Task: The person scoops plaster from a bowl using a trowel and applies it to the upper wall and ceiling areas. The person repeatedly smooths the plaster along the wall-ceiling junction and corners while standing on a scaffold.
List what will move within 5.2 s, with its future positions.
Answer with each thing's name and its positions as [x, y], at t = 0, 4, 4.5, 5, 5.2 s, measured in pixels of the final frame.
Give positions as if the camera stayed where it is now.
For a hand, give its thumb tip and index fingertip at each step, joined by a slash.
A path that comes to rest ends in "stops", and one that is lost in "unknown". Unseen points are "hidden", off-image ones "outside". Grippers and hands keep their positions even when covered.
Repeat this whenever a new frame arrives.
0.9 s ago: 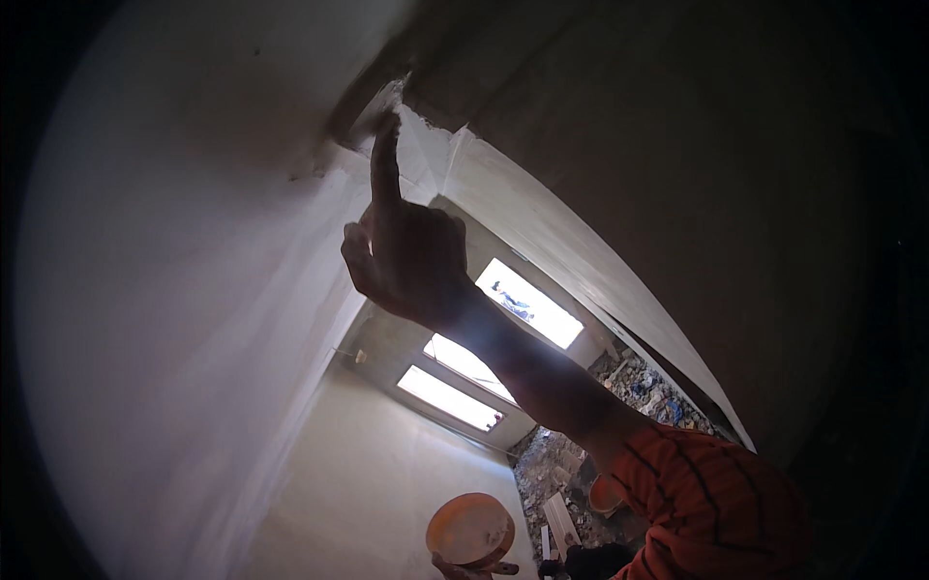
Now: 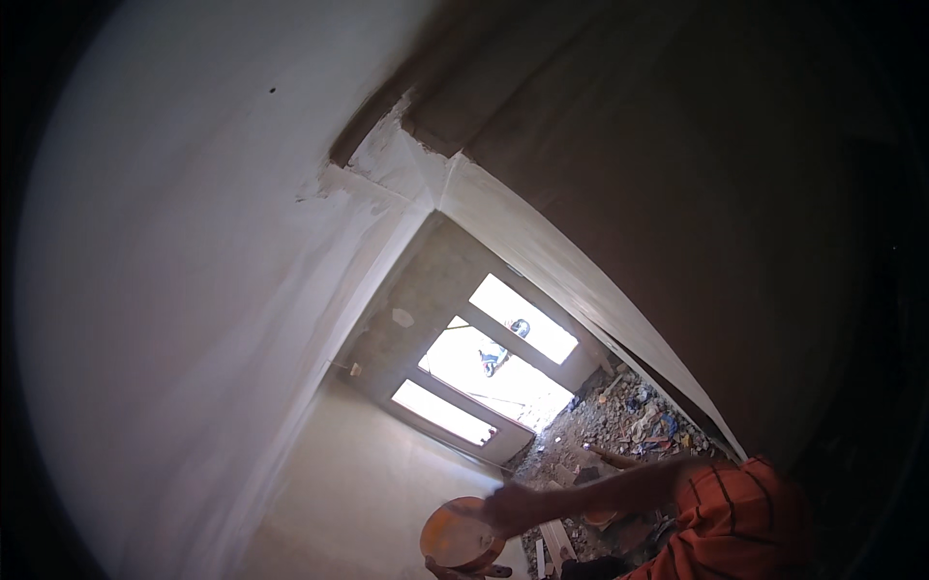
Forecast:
orange plaster bowl: [463, 534] hidden hidden [505, 529] [518, 511]
right hand: [493, 523]/[444, 500] [379, 239]/[430, 99] [375, 274]/[402, 136] [423, 244]/[362, 181] [484, 159]/[460, 80]

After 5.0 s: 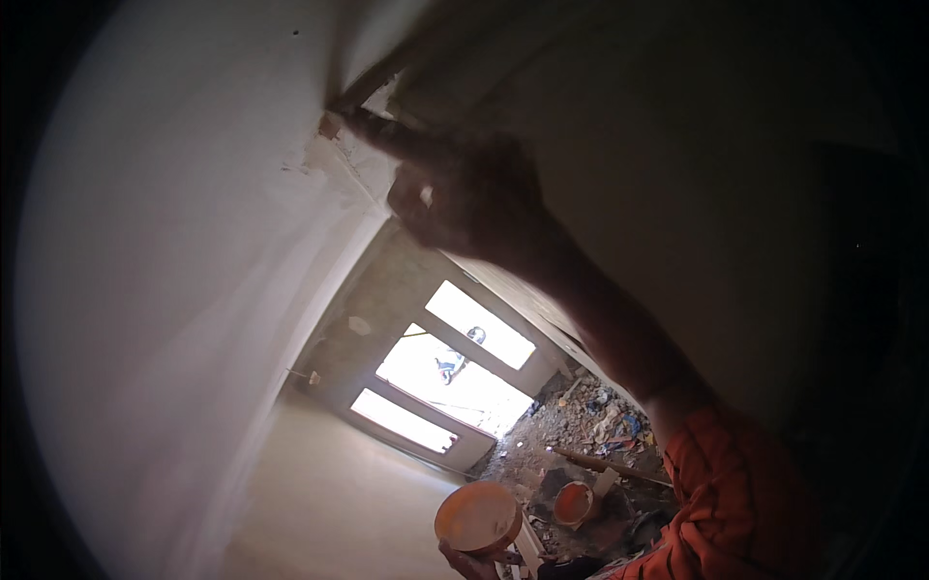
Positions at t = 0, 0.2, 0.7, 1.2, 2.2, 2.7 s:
orange plaster bowl: [478, 518] [489, 498] [490, 500] [490, 506] [503, 485] [512, 467]
left hand: [445, 543]/[461, 521] [449, 520]/[462, 498] [453, 522]/[466, 499] [453, 529]/[464, 507] [465, 496]/[482, 475] [474, 486]/[491, 466]
right hand: [398, 181]/[350, 109] [461, 105]/[447, 34] [361, 213]/[422, 100] [388, 243]/[431, 124] [402, 155]/[419, 57] [415, 146]/[407, 78]

